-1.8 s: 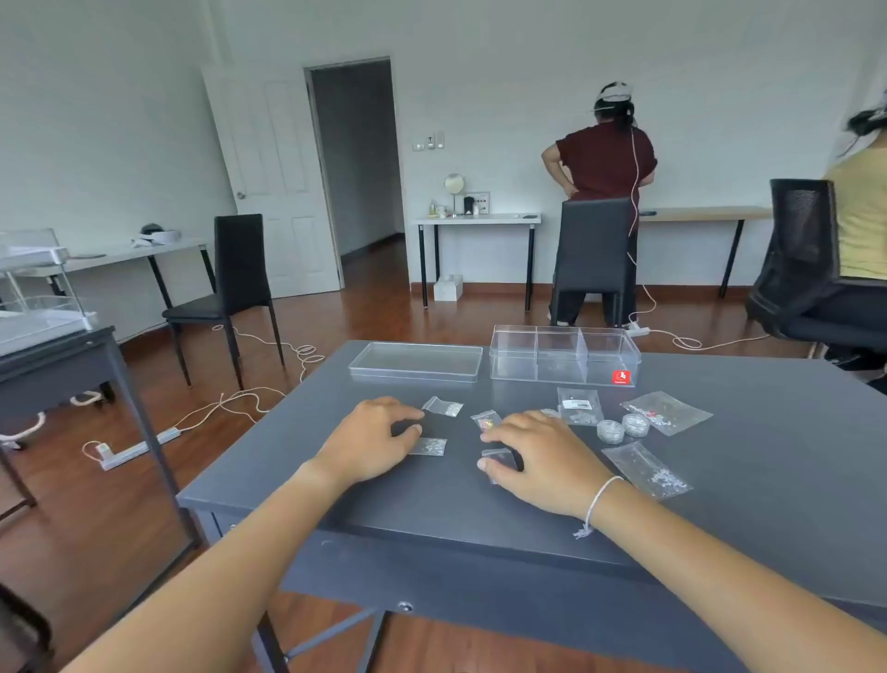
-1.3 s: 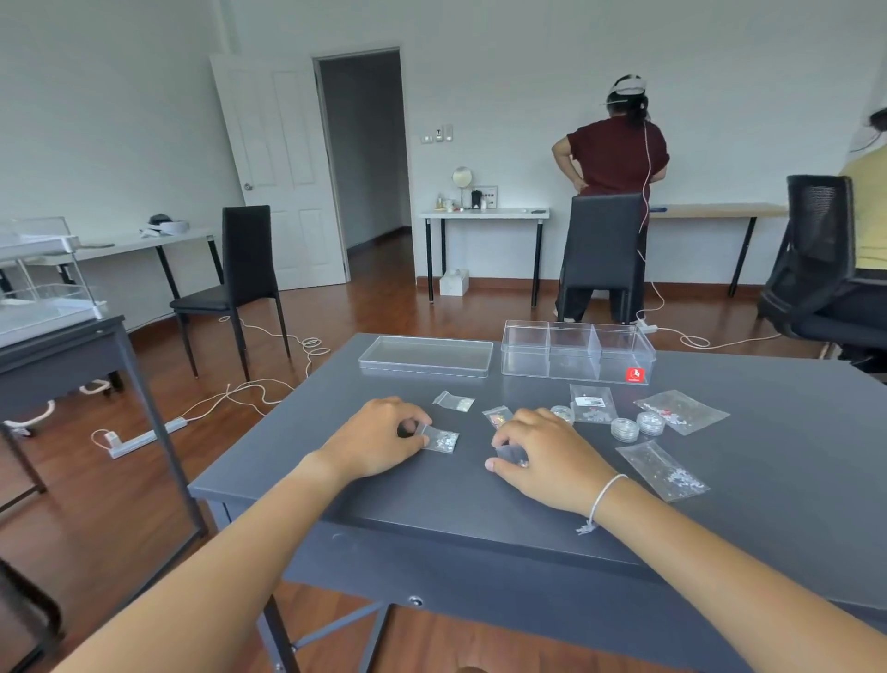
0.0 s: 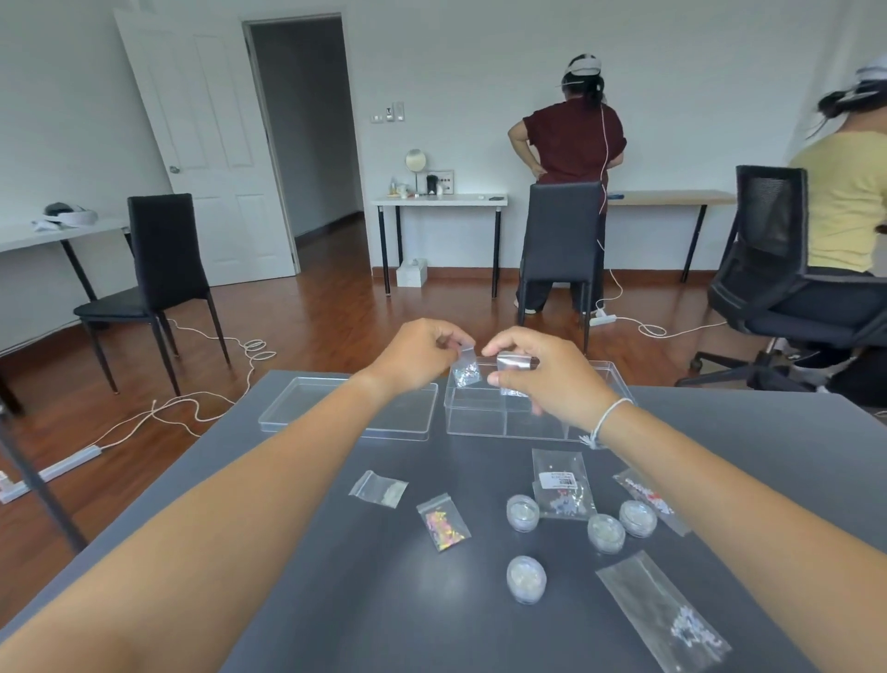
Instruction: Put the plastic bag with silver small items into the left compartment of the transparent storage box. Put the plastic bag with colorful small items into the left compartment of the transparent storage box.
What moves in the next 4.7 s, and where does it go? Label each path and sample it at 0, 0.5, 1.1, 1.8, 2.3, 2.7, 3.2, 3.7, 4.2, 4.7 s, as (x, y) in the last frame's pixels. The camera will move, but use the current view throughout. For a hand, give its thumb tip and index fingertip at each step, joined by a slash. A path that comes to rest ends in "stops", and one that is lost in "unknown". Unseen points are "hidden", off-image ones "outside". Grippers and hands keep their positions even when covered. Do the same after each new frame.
small zip bag of silver pieces: (466, 369) (466, 407) (466, 407) hidden hidden hidden hidden hidden hidden hidden
small zip bag of shiny silver pieces: (514, 372) (500, 369) (473, 378) (470, 410) (470, 410) (470, 410) (470, 410) (470, 410) hidden hidden
small zip bag of silvery white pieces: (378, 488) (378, 488) (378, 488) (384, 490) (386, 487) (386, 486) (435, 407) (471, 391) (474, 411) (474, 411)
small zip bag of colorful pieces: (443, 523) (443, 523) (443, 523) (443, 523) (442, 524) (444, 526) (456, 486) (532, 421) (500, 364) (474, 402)
left hand: (455, 350)/(474, 348) (460, 376)/(476, 379) (422, 400)/(439, 400) (377, 484)/(390, 464) (378, 488)/(385, 470) (376, 478)/(387, 470) (429, 385)/(445, 381) (476, 371)/(487, 369) (460, 373)/(475, 365) (478, 445)/(491, 442)
right hand: (485, 375)/(483, 359) (514, 356)/(477, 347) (485, 358)/(461, 356) (470, 362)/(452, 364) (425, 503)/(410, 483) (435, 504)/(422, 503) (450, 474)/(457, 477) (524, 412)/(520, 396) (502, 357)/(495, 347) (473, 383)/(473, 389)

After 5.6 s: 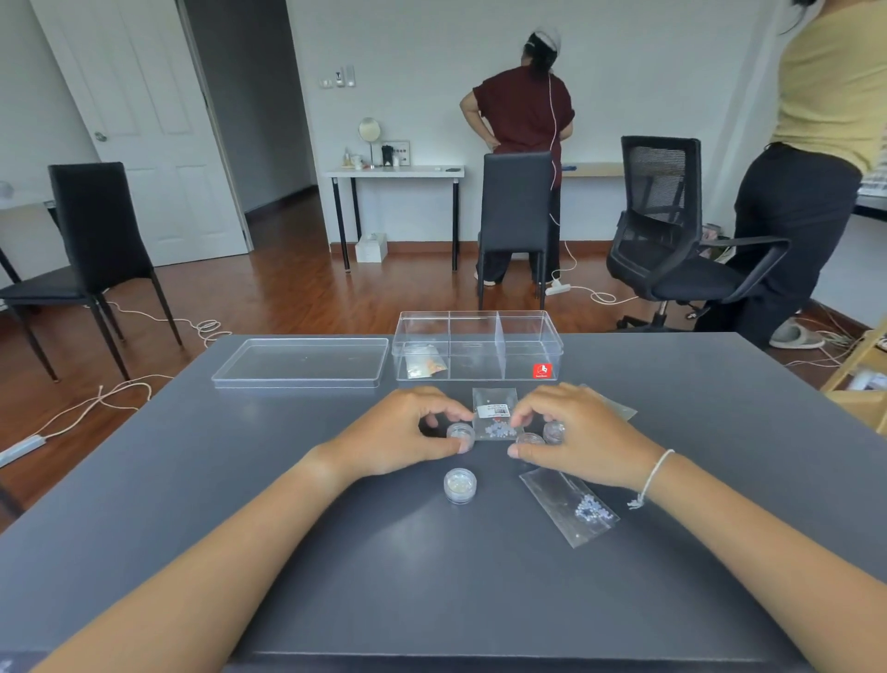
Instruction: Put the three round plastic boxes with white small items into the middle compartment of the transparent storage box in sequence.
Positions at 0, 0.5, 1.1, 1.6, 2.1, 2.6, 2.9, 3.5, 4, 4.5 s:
small round clear jar of white pieces: (460, 436) (460, 425) (466, 309) (463, 338) (460, 345) stops
small round clear jar of white pieces: (529, 443) (529, 440) (518, 388) (521, 382) (520, 379) (491, 314) (479, 330) (479, 341) stops
left hand: (470, 446)/(481, 422) (468, 435)/(480, 418) (476, 316)/(479, 312) (472, 338)/(468, 335) (468, 335)/(468, 333) (430, 341)/(431, 331) (418, 342)/(418, 332) (415, 344)/(416, 337) (415, 343)/(416, 336) (459, 401)/(470, 384)
right hand: (505, 447)/(511, 430) (514, 451)/(516, 432) (503, 397)/(510, 381) (508, 393)/(514, 378) (507, 388)/(511, 375) (479, 316)/(487, 314) (473, 330)/(480, 332) (475, 338)/(482, 337) (494, 334)/(498, 334) (544, 431)/(544, 415)

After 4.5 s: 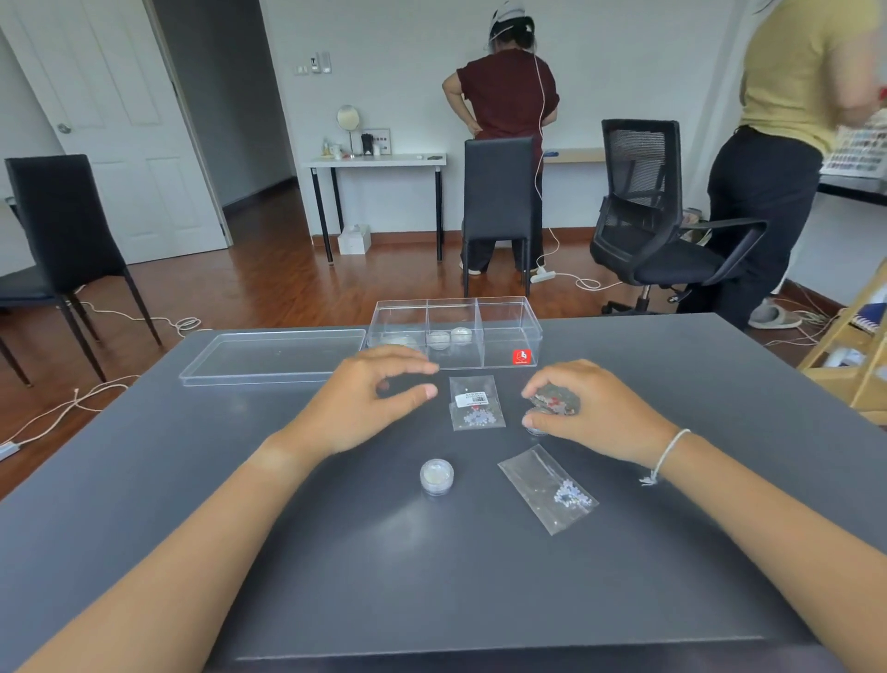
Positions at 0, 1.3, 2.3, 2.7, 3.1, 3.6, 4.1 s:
small round clear jar of white pieces: (437, 476) (437, 326) (443, 350) stops
small round clear jar of white pieces: (536, 429) (495, 354) (506, 341) (488, 322) (460, 327) (463, 339) (467, 347)
left hand: (435, 390)/(445, 372) (445, 332)/(453, 316) (451, 345)/(454, 341) (439, 321)/(443, 315) (397, 332)/(398, 318) (390, 333)/(388, 326) (386, 334)/(388, 324)
right hand: (522, 418)/(523, 401) (487, 360)/(484, 346) (496, 344)/(496, 333) (478, 327)/(478, 319) (453, 328)/(458, 324) (457, 338)/(456, 336) (458, 338)/(457, 338)

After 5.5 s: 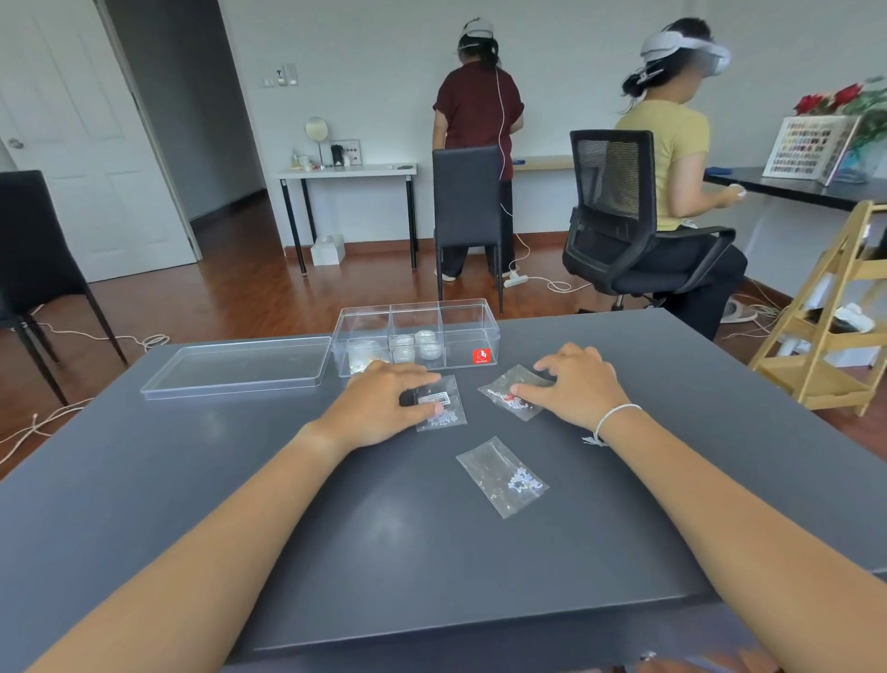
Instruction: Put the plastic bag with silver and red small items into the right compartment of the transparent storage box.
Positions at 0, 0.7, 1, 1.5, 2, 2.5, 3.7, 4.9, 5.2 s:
clear bag of silver pieces with white label: (439, 402) (429, 388) (442, 302) (466, 304) (466, 349) stops
clear bag of silver and red pieces: (516, 393) (525, 373) (532, 329) (543, 313) (518, 293) (477, 290) (470, 329) (462, 327) (462, 327)
long clear bag of silvery blue pieces: (502, 477) (502, 477) (502, 477) (502, 477) (502, 477) (502, 477) (502, 477) (507, 477) (502, 449)
left hand: (439, 403)/(440, 373) (425, 348)/(435, 336) (429, 269)/(440, 259) (450, 275)/(466, 271) (454, 296)/(467, 299) (365, 309)/(372, 299) (356, 333)/(352, 319) (353, 343)/(350, 326) (352, 342)/(349, 323)
right hand: (513, 382)/(534, 369) (528, 357)/(529, 351) (543, 315)/(539, 317) (555, 309)/(540, 301) (533, 286)/(522, 282) (496, 279)/(482, 272) (458, 305)/(451, 297) (469, 479)/(461, 454) (464, 442)/(458, 425)

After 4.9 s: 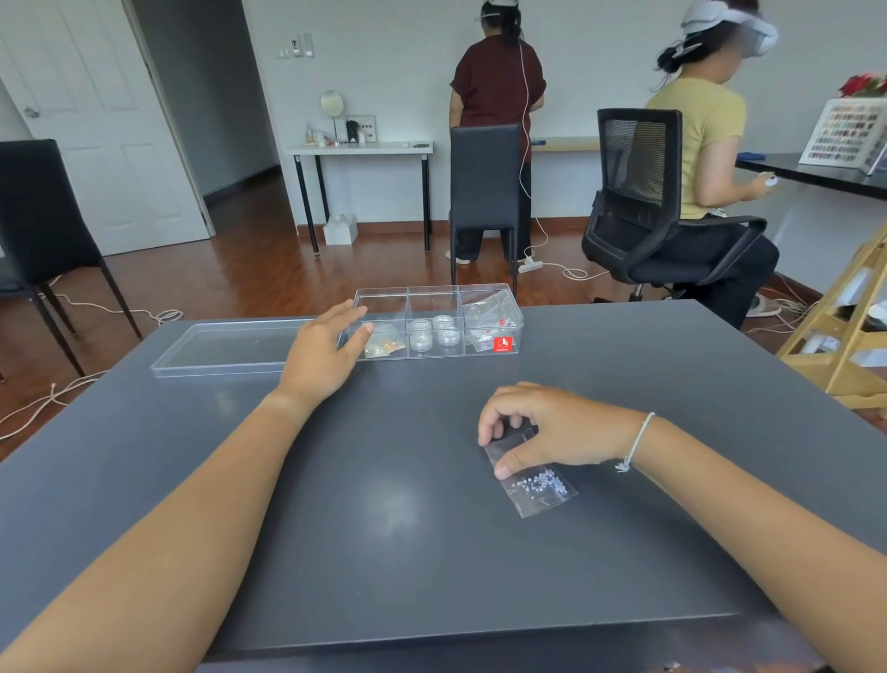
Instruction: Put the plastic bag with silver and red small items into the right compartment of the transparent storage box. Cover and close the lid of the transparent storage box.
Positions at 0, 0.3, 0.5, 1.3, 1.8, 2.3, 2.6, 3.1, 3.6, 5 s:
long clear bag of silvery blue pieces: (531, 475) (527, 444) (509, 385) (486, 307) (482, 322) stops
clear rectangular storage box lid: (245, 347) (245, 347) (245, 347) (245, 347) (245, 347) (245, 347) (245, 347) (231, 358) (232, 356) (434, 295)
left hand: (369, 325)/(366, 307) (368, 324)/(365, 305) (368, 324)/(367, 308) (367, 324)/(366, 308) (350, 320)/(347, 299) (224, 362)/(215, 333) (196, 383)/(192, 356) (180, 395)/(172, 366) (176, 386)/(170, 365) (380, 320)/(379, 302)
right hand: (489, 474)/(482, 448) (485, 435)/(480, 417) (478, 362)/(475, 354) (476, 282)/(470, 278) (459, 277)/(452, 273) (289, 346)/(287, 317) (269, 381)/(273, 349) (270, 381)/(283, 347) (293, 367)/(282, 348) (498, 318)/(486, 307)

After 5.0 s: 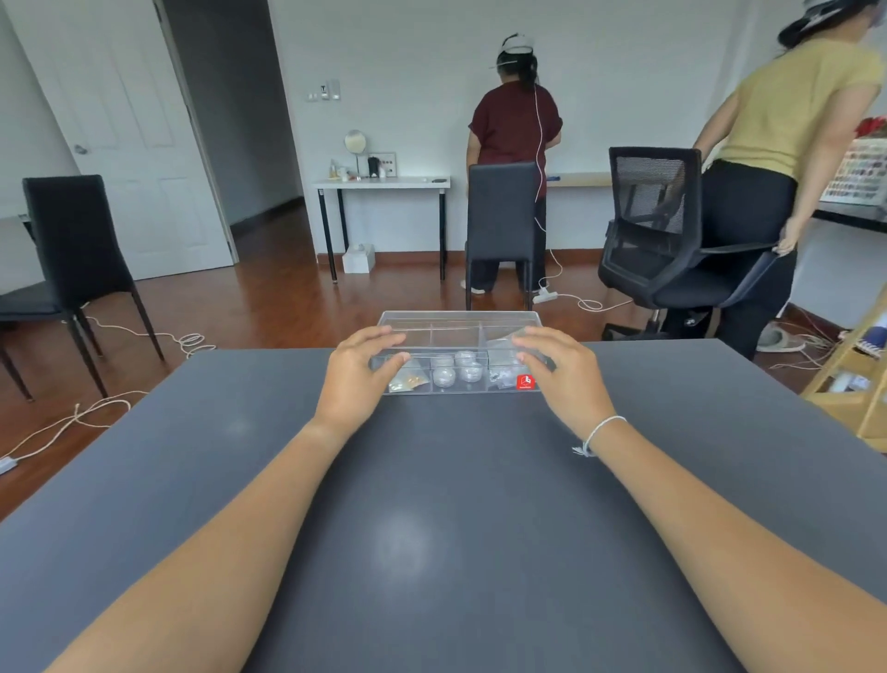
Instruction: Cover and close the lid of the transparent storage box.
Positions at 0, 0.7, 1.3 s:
left hand: (406, 355)/(404, 338) (403, 358)/(385, 326) (404, 362)/(385, 334)
right hand: (522, 356)/(510, 344) (519, 357)/(532, 325) (524, 358)/(529, 334)

